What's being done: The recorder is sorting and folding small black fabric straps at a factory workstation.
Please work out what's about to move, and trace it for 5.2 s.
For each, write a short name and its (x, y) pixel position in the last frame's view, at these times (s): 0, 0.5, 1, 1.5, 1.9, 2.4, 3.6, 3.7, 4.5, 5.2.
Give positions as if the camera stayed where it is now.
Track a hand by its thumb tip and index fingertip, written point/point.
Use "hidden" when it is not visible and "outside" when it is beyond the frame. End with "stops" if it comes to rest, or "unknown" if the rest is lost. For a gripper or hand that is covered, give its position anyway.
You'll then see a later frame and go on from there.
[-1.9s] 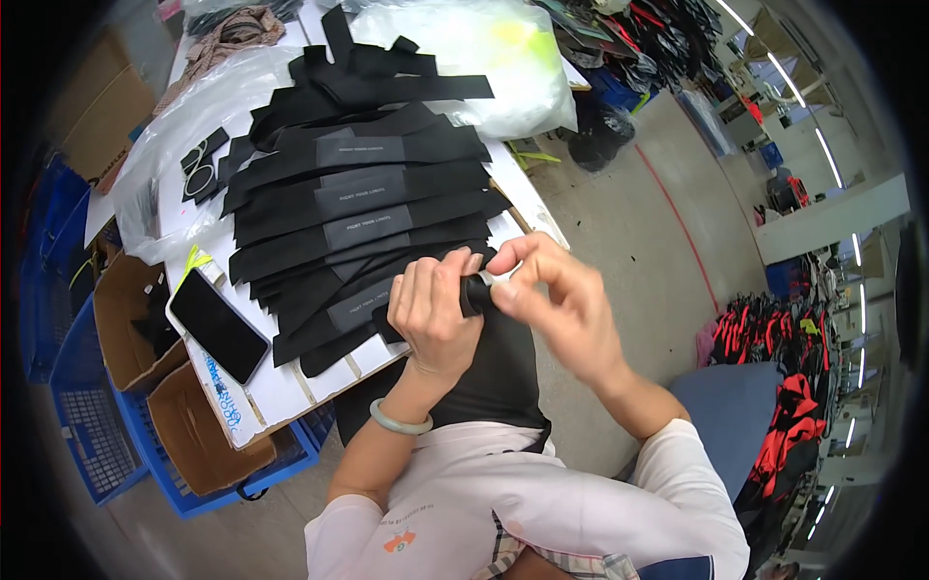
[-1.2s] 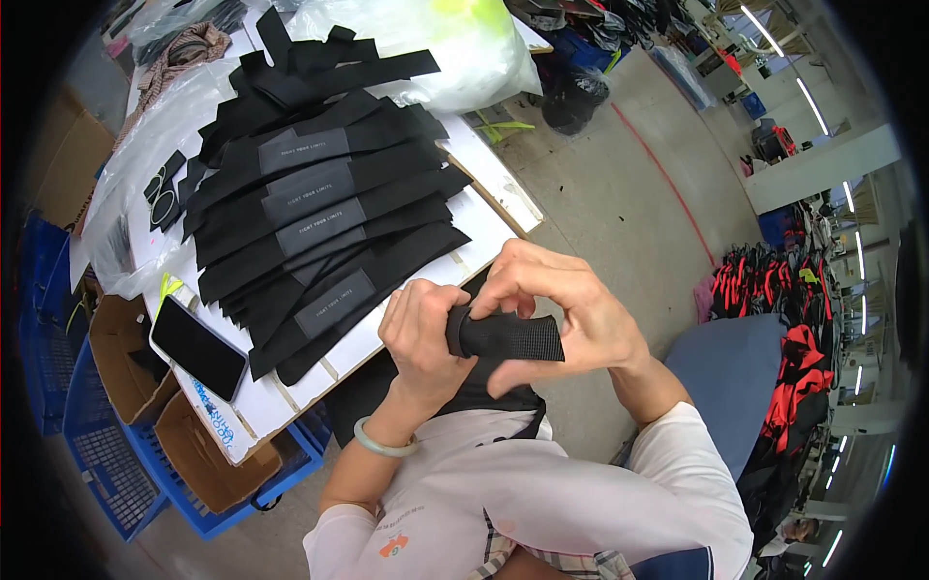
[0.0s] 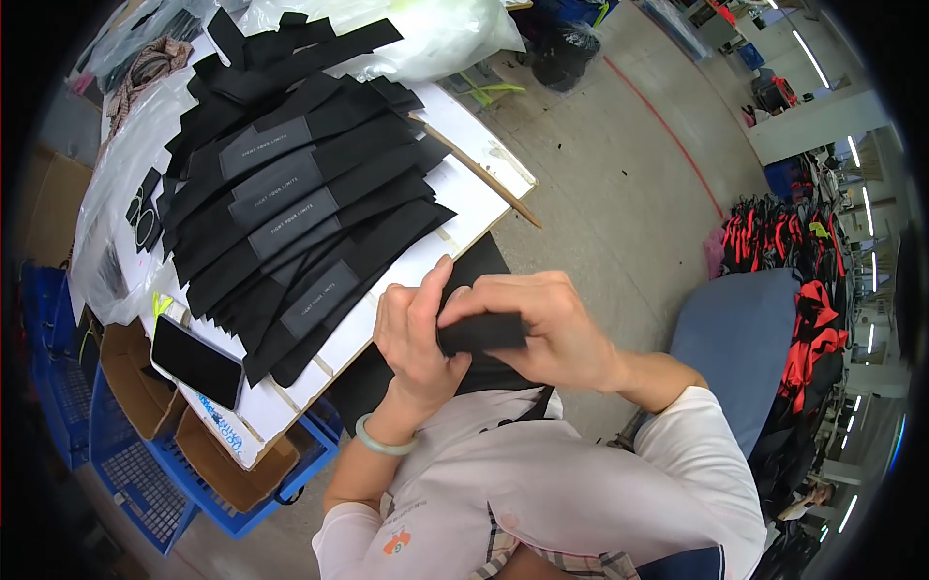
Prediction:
black webbing strap: (483, 333) (443, 286) (436, 268) (427, 214) (386, 206) (265, 167) hidden hidden (270, 145) (270, 145)
dark printed fabric sleeve: (442, 340) (451, 366) (451, 321) (428, 213) (388, 216) (264, 165) hidden hidden (269, 144) (269, 144)
dark printed fabric sleeve: hidden hidden hidden hidden hidden hidden (127, 195) (199, 196) (291, 203) (388, 217)
left hand: (461, 297)/(446, 260) (471, 362)/(517, 353) (467, 284)/(503, 272) (448, 248)/(471, 250) (422, 236)/(438, 229) (386, 262)/(396, 260) (415, 271)/(411, 265) (380, 286)/(385, 267) (397, 257)/(400, 277) (386, 239)/(326, 214)
right hand: (475, 343)/(452, 315) (446, 291)/(468, 294) (424, 226)/(448, 236) (389, 134)/(391, 146) (347, 156)/(346, 152) (277, 173)/(263, 163) (118, 181)/(130, 155) (186, 179)/(206, 150) (466, 287)/(418, 285) (453, 198)/(435, 190)

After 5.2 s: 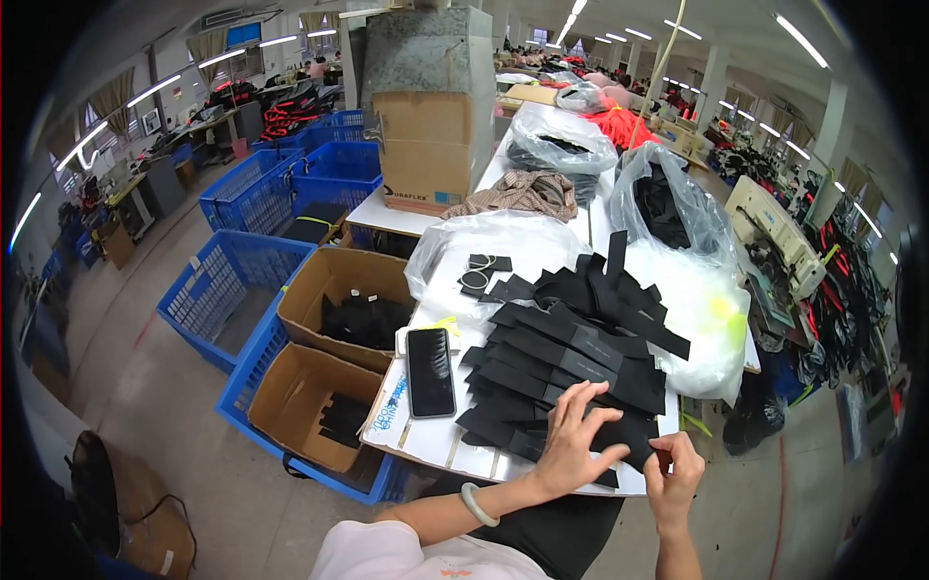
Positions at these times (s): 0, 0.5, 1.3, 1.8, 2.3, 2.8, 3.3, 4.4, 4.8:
dark printed fabric sleeve: (633, 439) (637, 415) (617, 402) (642, 427) (613, 414) (621, 442) (617, 455) (614, 459) (626, 441)
left hand: (621, 447)/(617, 414) (622, 434)/(630, 423) (604, 423)/(607, 422) (627, 425)/(633, 432) (616, 427)/(608, 439) (613, 427)/(603, 438) (616, 439)/(623, 437) (603, 451)/(616, 450) (614, 440)/(620, 439)
right hand: (659, 455)/(659, 445) (646, 436)/(651, 426) (622, 427)/(627, 420) (652, 443)/(659, 433) (624, 443)/(640, 422) (633, 455)/(637, 428) (631, 458)/(631, 440) (626, 451)/(630, 447) (639, 452)/(654, 441)

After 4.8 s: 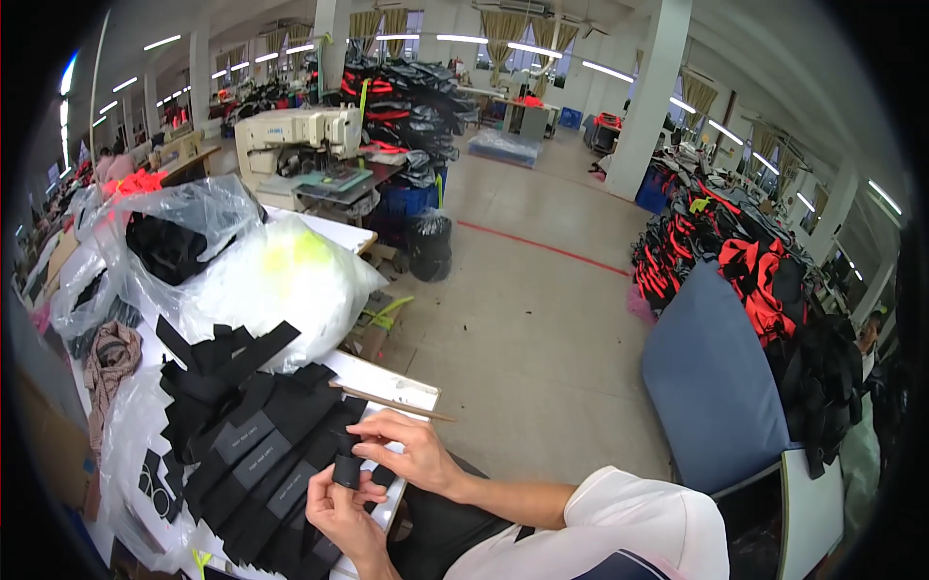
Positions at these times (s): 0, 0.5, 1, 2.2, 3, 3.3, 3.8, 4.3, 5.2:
dark printed fabric sleeve: (347, 461) (350, 466) (351, 472) (348, 511) (342, 509) (333, 504) (344, 519) (340, 507) (316, 507)
left hand: (341, 472)/(343, 464) (347, 479)/(351, 464) (349, 486)/(346, 462) (316, 480)/(323, 465) (311, 476)/(330, 470) (290, 478)/(321, 483) (300, 481)/(329, 508) (302, 478)/(327, 502) (279, 476)/(309, 499)
right hand: (363, 453)/(358, 431) (366, 454)/(368, 444) (372, 458)/(372, 453) (361, 517)/(374, 517) (358, 508)/(357, 506) (350, 507)/(355, 516) (358, 515)/(358, 515) (360, 498)/(354, 495) (361, 521)/(335, 514)

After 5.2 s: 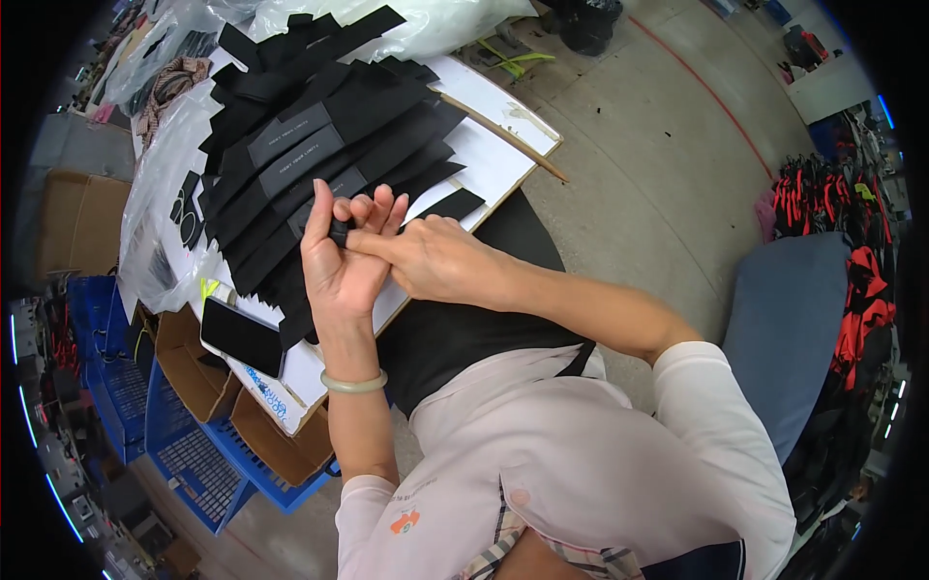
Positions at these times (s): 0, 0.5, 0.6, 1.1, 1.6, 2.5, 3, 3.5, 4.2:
dark printed fabric sleeve: (341, 233) (335, 233) (318, 246) (351, 193) (348, 170) (295, 162) (267, 195) (311, 260) (399, 257)
wooden stick: (504, 136) (504, 136) (504, 136) (491, 124) (507, 219) (457, 199) (376, 195) (564, 162) (497, 148)
left hand: (309, 185)/(334, 219) (364, 203)/(380, 236) (327, 205)/(345, 234) (344, 161)/(374, 166) (329, 132)/(342, 159) (332, 129)/(352, 177) (305, 179)/(337, 205) (345, 248)/(377, 246) (436, 277)/(469, 289)
right hand: (394, 264)/(364, 248) (387, 269)/(371, 248) (394, 278)/(380, 262) (518, 150)/(522, 129) (640, 255)/(630, 239) (555, 244)/(546, 241) (508, 253)/(491, 244) (627, 240)/(618, 232) (439, 214)/(422, 195)

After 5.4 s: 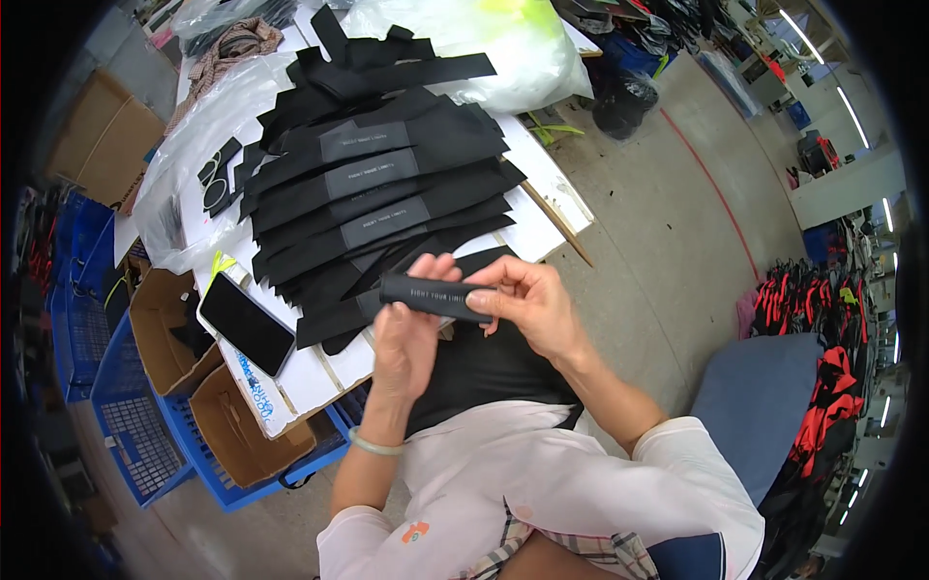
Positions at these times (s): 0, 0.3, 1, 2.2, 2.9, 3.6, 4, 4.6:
dark printed fabric sleeve: (434, 297) (414, 300) (418, 314) hidden (445, 249) (411, 271) (419, 285) (396, 279)
black webbing strap: hidden hidden (378, 89) outside (576, 261) (473, 271) (480, 293) (491, 304)
left hand: (400, 299)/(427, 256) (368, 274)/(406, 238) (415, 289)/(436, 275) (340, 64)/(344, 68) (482, 241)/(482, 243) (442, 261)/(445, 267) (401, 245)/(413, 247) (393, 249)/(392, 248)
right hand: (476, 300)/(472, 290) (453, 305)/(453, 296) (354, 91)/(368, 79) outside (588, 247)/(586, 239) (476, 294)/(475, 270) (495, 304)/(494, 292) (475, 309)/(477, 301)

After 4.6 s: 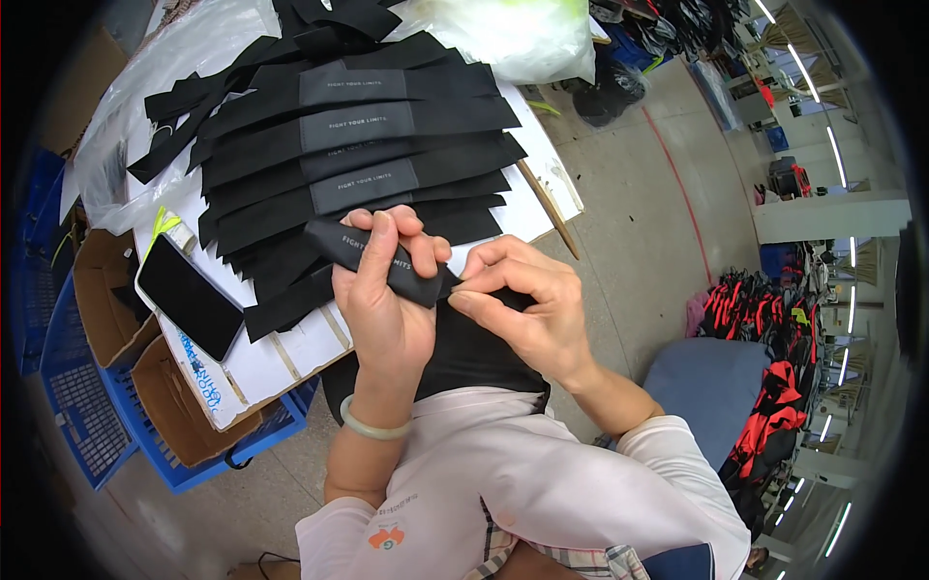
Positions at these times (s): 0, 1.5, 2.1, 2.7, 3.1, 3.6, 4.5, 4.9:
dark printed fabric sleeve: (374, 257) (328, 223) (379, 234) (504, 292) (503, 236) (418, 209) (307, 127) (307, 127)
black webbing strap: (486, 297) (436, 307) (469, 312) (504, 248) (501, 236) (412, 202) (297, 134) (297, 134)
left hand: (375, 219)/(373, 217) (341, 195)/(355, 216) (474, 223)/(460, 259) (538, 304)/(555, 300) (516, 275)/(538, 283) (466, 237)/(477, 232) (415, 255)/(420, 237) (429, 264)/(426, 241)
right hand: (467, 301)/(470, 292) (441, 317)/(419, 287) (452, 317)/(461, 295) (518, 143)/(509, 144) (479, 174)/(497, 179) (415, 170)/(411, 170) (279, 70)/(269, 55) (261, 76)/(224, 59)

